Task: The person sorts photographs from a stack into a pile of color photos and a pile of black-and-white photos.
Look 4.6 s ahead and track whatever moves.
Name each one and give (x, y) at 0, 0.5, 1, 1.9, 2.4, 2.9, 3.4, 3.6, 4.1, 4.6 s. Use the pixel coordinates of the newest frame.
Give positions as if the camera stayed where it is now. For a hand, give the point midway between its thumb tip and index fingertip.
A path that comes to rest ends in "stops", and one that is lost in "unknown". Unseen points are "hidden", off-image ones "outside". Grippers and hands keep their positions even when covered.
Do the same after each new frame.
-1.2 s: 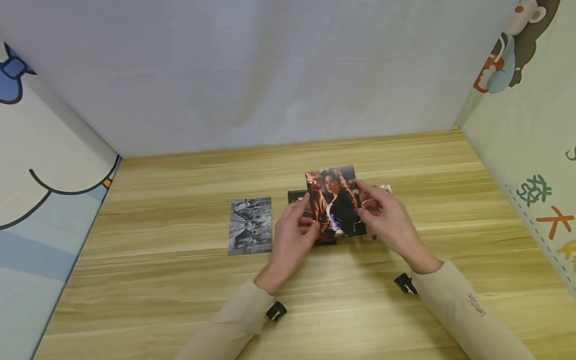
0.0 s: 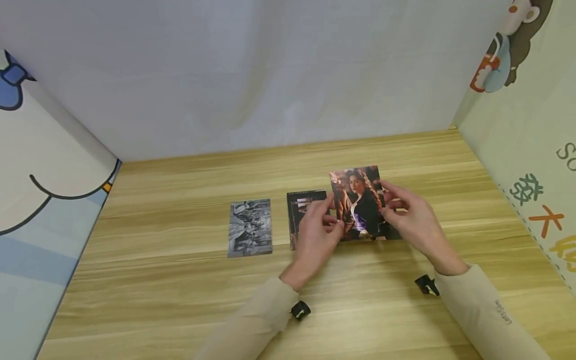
color photo of a woman in dark clothing: (360, 203) (370, 205) (376, 205) (381, 209) (378, 211) stops
left hand: (332, 207) (342, 207) (348, 208) (350, 208) (351, 210) (352, 209) (352, 209) (351, 209) (354, 217) (353, 213)
right hand: (372, 195) (382, 196) (389, 197) (392, 199) (390, 201) (388, 201) stops

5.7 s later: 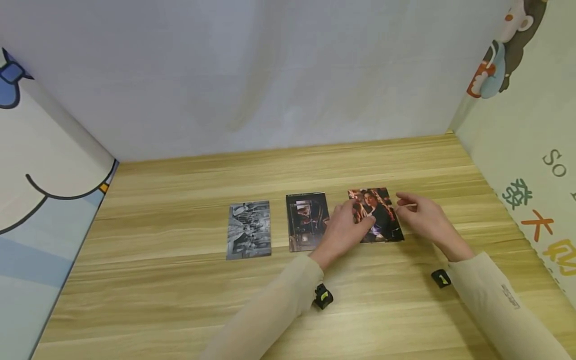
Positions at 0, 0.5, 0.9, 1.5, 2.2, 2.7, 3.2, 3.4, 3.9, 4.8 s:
color photo of a dark interior: (308, 221) (308, 221) (308, 221) (308, 221) (308, 221) (308, 221) (308, 221) (308, 221) (318, 231) (318, 231)
left hand: (356, 205) (359, 200) (353, 202) (328, 204) (299, 207) (291, 209) (293, 216) (297, 220) (300, 227) (299, 227)
right hand: (387, 199) (387, 193) (379, 194) (358, 197) (341, 201) (333, 204) (329, 210) (329, 213) (328, 219) (325, 224)

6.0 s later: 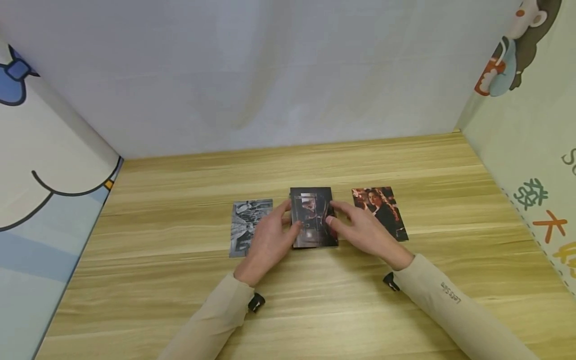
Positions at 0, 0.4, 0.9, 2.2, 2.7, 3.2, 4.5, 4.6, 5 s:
color photo of a dark interior: (313, 216) (317, 220) (317, 219) (327, 212) (334, 210) (345, 207) (371, 205) (373, 206) (381, 206)
left hand: (292, 209) (291, 213) (291, 213) (299, 211) (306, 209) (316, 207) (341, 205) (343, 205) (349, 205)
right hand: (324, 208) (328, 210) (332, 211) (342, 204) (350, 203) (361, 200) (383, 197) (385, 197) (391, 198)

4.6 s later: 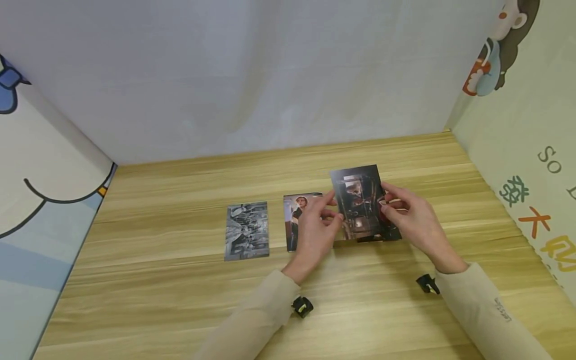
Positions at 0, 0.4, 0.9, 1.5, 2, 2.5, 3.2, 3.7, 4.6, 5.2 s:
color photo of a dark interior: (360, 202) (367, 202) (369, 204) (373, 207) (375, 206) (376, 207) (374, 209) stops
left hand: (332, 202) (338, 202) (342, 202) (343, 203) (343, 203) (345, 202) (344, 207) stops
right hand: (373, 194) (379, 195) (383, 194) (383, 196) (384, 196) (385, 196) (383, 200) (384, 202) stops

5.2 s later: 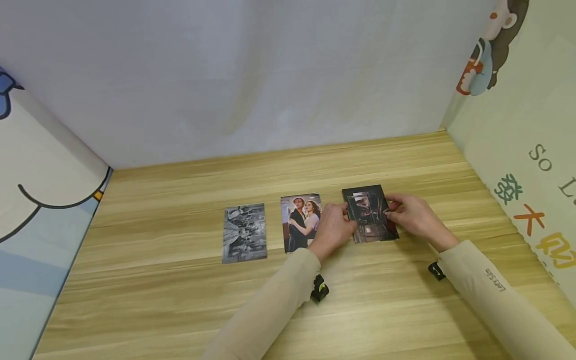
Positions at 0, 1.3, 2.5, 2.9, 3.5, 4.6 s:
left hand: (343, 211) (345, 206) (305, 204) (295, 206) (290, 213) (291, 220)
right hand: (377, 204) (380, 197) (360, 197) (350, 200) (332, 206) (311, 212)

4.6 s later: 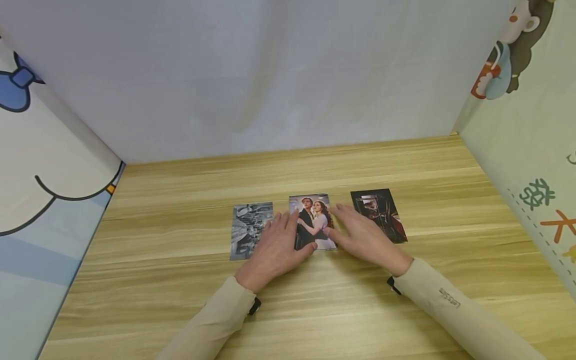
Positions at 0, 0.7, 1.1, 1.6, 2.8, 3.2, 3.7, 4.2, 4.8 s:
color photo of an embracing couple: (312, 222) (313, 222) (313, 222) (313, 220) (314, 213) (314, 211) (316, 208) (318, 207) (322, 206)
right hand: (323, 216) (319, 220) (318, 221) (318, 220) (327, 210) (328, 207) (332, 203) (335, 204) (341, 202)

